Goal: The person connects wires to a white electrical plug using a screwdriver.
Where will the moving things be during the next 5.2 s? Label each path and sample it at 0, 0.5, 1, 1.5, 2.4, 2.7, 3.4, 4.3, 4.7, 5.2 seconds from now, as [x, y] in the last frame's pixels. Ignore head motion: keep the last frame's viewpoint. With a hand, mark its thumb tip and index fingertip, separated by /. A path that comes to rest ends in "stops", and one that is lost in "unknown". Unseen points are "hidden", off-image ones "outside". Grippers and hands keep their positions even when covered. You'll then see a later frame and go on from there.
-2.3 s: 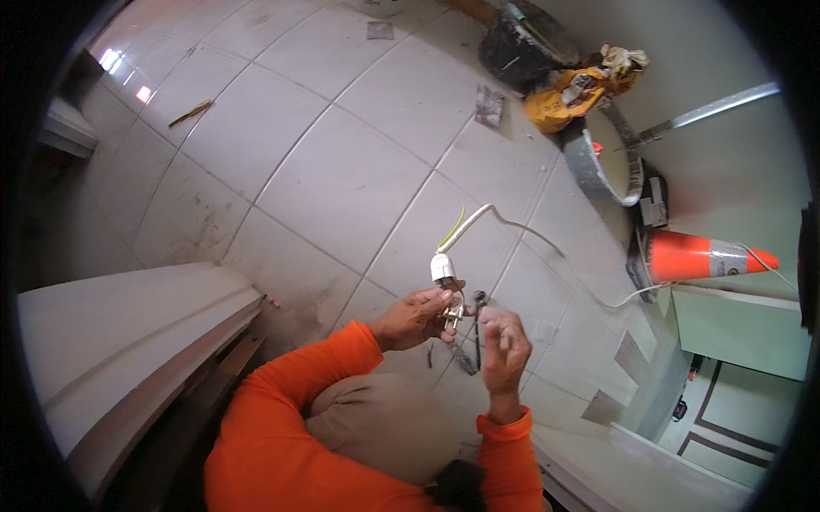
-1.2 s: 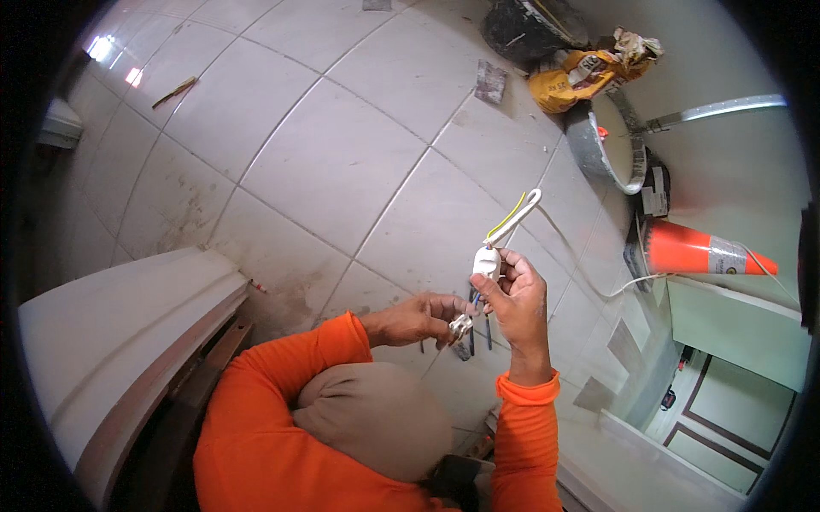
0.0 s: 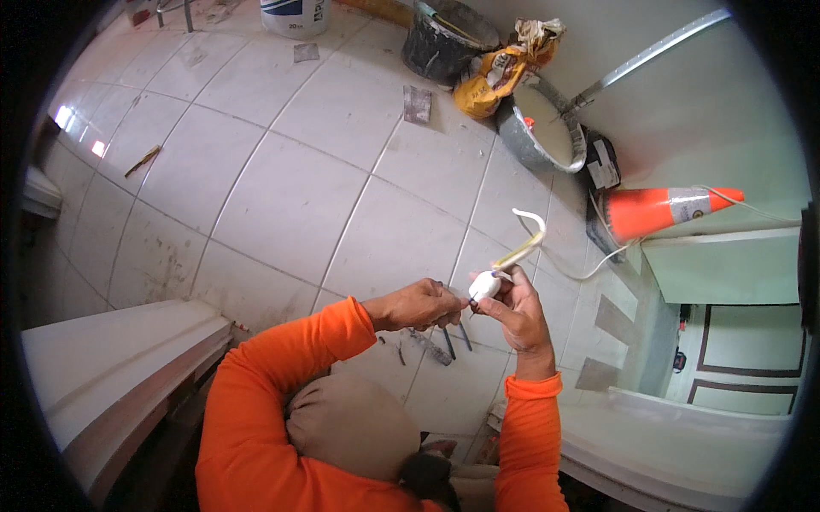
white plug housing on white cable: [484, 287] [454, 313] [472, 295] [480, 295] [486, 278] [492, 283] [507, 291] [503, 315] [492, 308] [490, 325]
plug insert with metal pins: hidden hidden hidden hidden [433, 295] [445, 304] [444, 313] [453, 336] [434, 319] [446, 338]
left hand: [466, 299]/[450, 325] [443, 328]/[425, 350] [464, 310]/[447, 332] [457, 308]/[459, 321] [433, 280]/[458, 278] [432, 280]/[451, 286] [435, 326]/[457, 292] [443, 345]/[460, 325] [459, 327]/[458, 325] [458, 308]/[462, 330]
right hand: [482, 300]/[490, 263] [464, 305]/[455, 295] [479, 274]/[473, 274] [486, 276]/[480, 275] [506, 264]/[497, 264] [513, 271]/[503, 269] [530, 283]/[520, 272] [520, 320]/[520, 301] [509, 310]/[510, 294] [507, 333]/[513, 315]

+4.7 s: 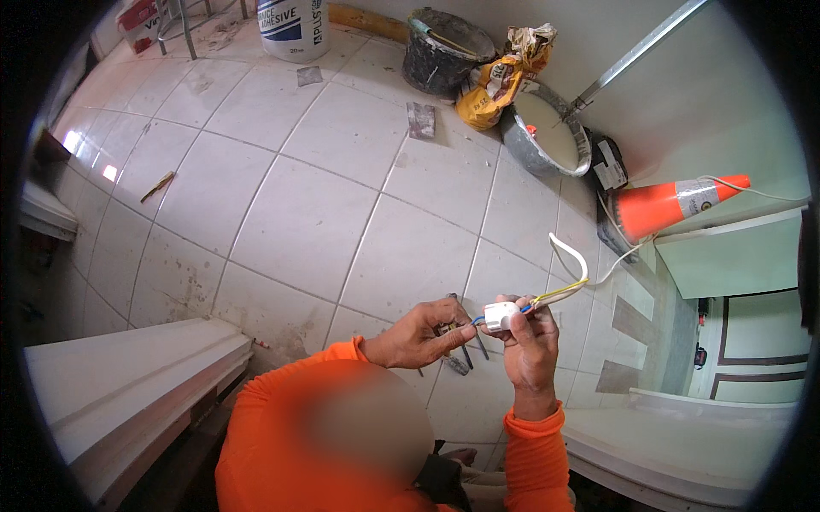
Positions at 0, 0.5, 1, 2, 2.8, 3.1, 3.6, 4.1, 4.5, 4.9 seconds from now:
white plug housing on white cable: [501, 316] [500, 332] [507, 340] [478, 319] [476, 336] [472, 346] [481, 329] [495, 316] [485, 328] [479, 337]
plug insert with metal pins: [446, 329] [459, 347] hidden hidden hidden hidden [436, 345] [437, 331] [444, 343] [448, 349]
left hand: [470, 336]/[470, 334] [470, 318]/[474, 338] [479, 348]/[479, 360] [478, 361]/[475, 368] [457, 364]/[452, 362] [449, 367]/[445, 360] [433, 350]/[445, 340] [433, 348]/[445, 313] [437, 360]/[451, 337] [440, 365]/[455, 343]
right hand: [518, 316]/[518, 302] [517, 339]/[522, 321] [528, 321]/[517, 321] [483, 312]/[476, 299] [467, 323]/[469, 329] [465, 333]/[465, 336] [486, 316]/[479, 313] [510, 308]/[499, 297] [501, 325]/[489, 310] [491, 338]/[481, 321]

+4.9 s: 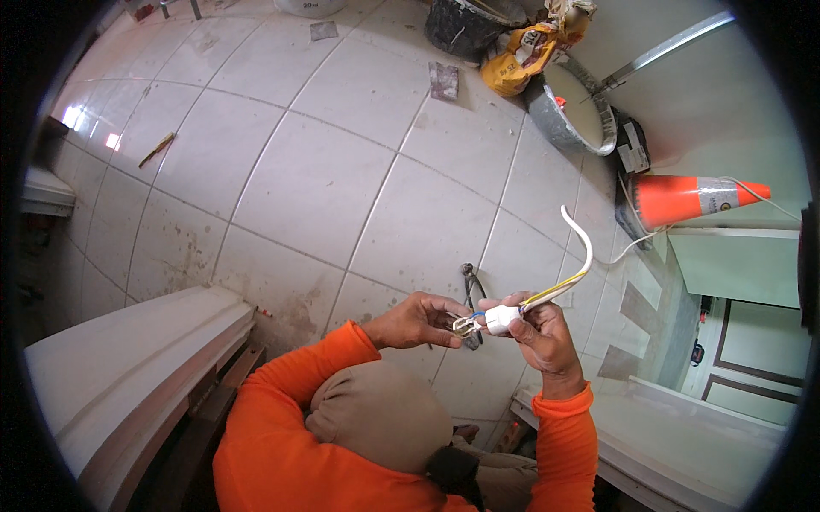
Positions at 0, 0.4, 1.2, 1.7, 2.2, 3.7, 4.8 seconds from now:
right hand: [515, 321]/[504, 301] [509, 325]/[498, 306] [501, 329]/[491, 312] [499, 326]/[492, 306] [502, 330]/[500, 308] [503, 330]/[501, 309] [504, 337]/[503, 313]

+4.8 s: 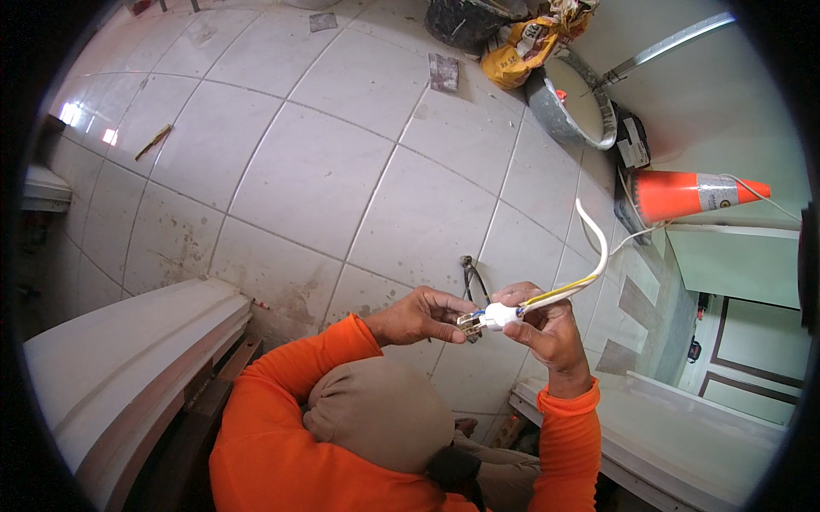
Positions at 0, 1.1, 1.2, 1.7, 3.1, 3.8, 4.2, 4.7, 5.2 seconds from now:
white plug housing on white cable: [501, 316] [496, 323] [496, 321] [501, 328] [488, 319] [495, 304] [489, 301] [486, 292] [480, 283]
plug insert with metal pins: [470, 324] [467, 328] [467, 329] [464, 327] [465, 327] [471, 318] [467, 315] [464, 311] [460, 301]
left hand: [461, 339]/[479, 314] [458, 342]/[476, 318] [458, 343]/[476, 318] [458, 344]/[477, 319] [464, 346]/[490, 301] [473, 334]/[492, 292] [469, 330]/[486, 291] [468, 325]/[482, 283] [467, 319]/[476, 279]
right hand: [506, 329]/[504, 305] [501, 340]/[498, 314] [501, 336]/[498, 311] [508, 345]/[507, 319] [499, 327]/[491, 306] [503, 306]/[504, 279] [495, 301]/[547, 247] [493, 293]/[515, 251] [489, 281]/[517, 232]

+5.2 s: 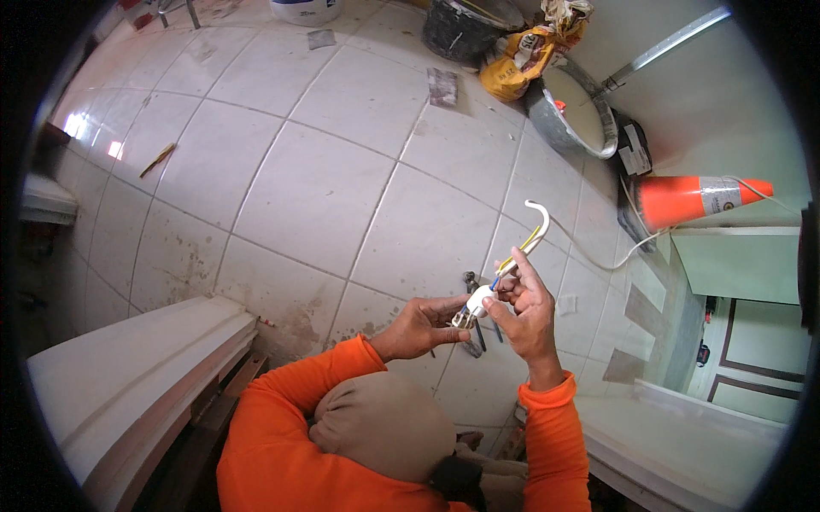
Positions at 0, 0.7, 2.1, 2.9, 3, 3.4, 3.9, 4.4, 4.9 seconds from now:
white plug housing on white cable: [480, 301] [473, 300] [490, 305] [473, 265] [478, 273] [491, 299] [498, 304] [504, 308] [501, 301]
plug insert with metal pins: [461, 319] [453, 317] [465, 337] [461, 309] [467, 317] [479, 338] [484, 343] stops
screwdriver with mottled grey handle: [470, 348] [470, 348] hidden [458, 343] [463, 346] [567, 339] [578, 381] [566, 386] [560, 388]
left hand: [468, 336]/[477, 297] [460, 330]/[469, 295] [464, 323]/[480, 330] [451, 296]/[472, 292] [456, 302]/[476, 298] [470, 324]/[490, 323] [477, 329]/[496, 323] stops
right hand: [489, 299]/[517, 249] [480, 297]/[508, 255] [507, 299]/[542, 266] [451, 345]/[463, 333] [455, 343]/[465, 332] [567, 352]/[579, 332] [600, 411]/[653, 369] [571, 421]/[633, 382] [564, 415]/[625, 382]

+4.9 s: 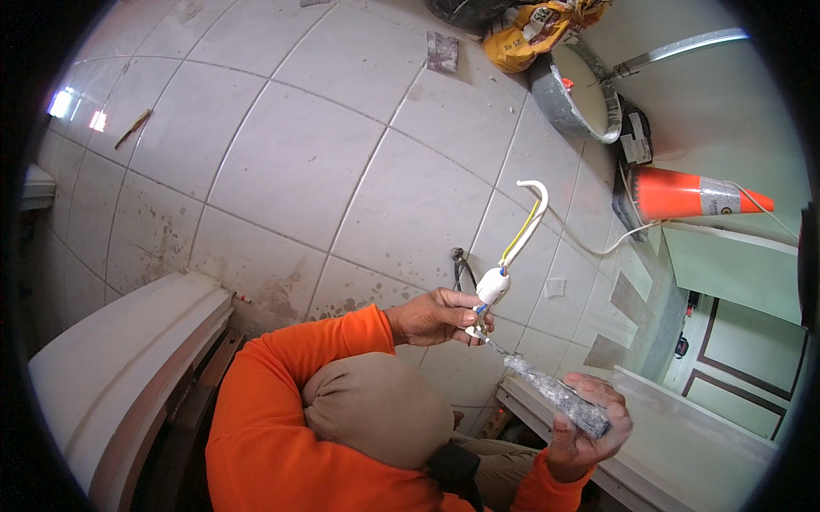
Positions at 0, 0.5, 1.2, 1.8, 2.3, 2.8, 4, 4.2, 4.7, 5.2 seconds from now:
screwdriver with mottled grey handle: [553, 392] [560, 385] [558, 390] [562, 383] [575, 387] [572, 382] stops
right hand: [557, 422]/[623, 396] [561, 429]/[628, 392] [568, 438]/[631, 394] [574, 425]/[639, 376] [589, 416]/[647, 387] [585, 416]/[641, 380] [597, 415]/[622, 390] [601, 416]/[628, 394] [588, 428]/[624, 387] [613, 428]/[636, 375]

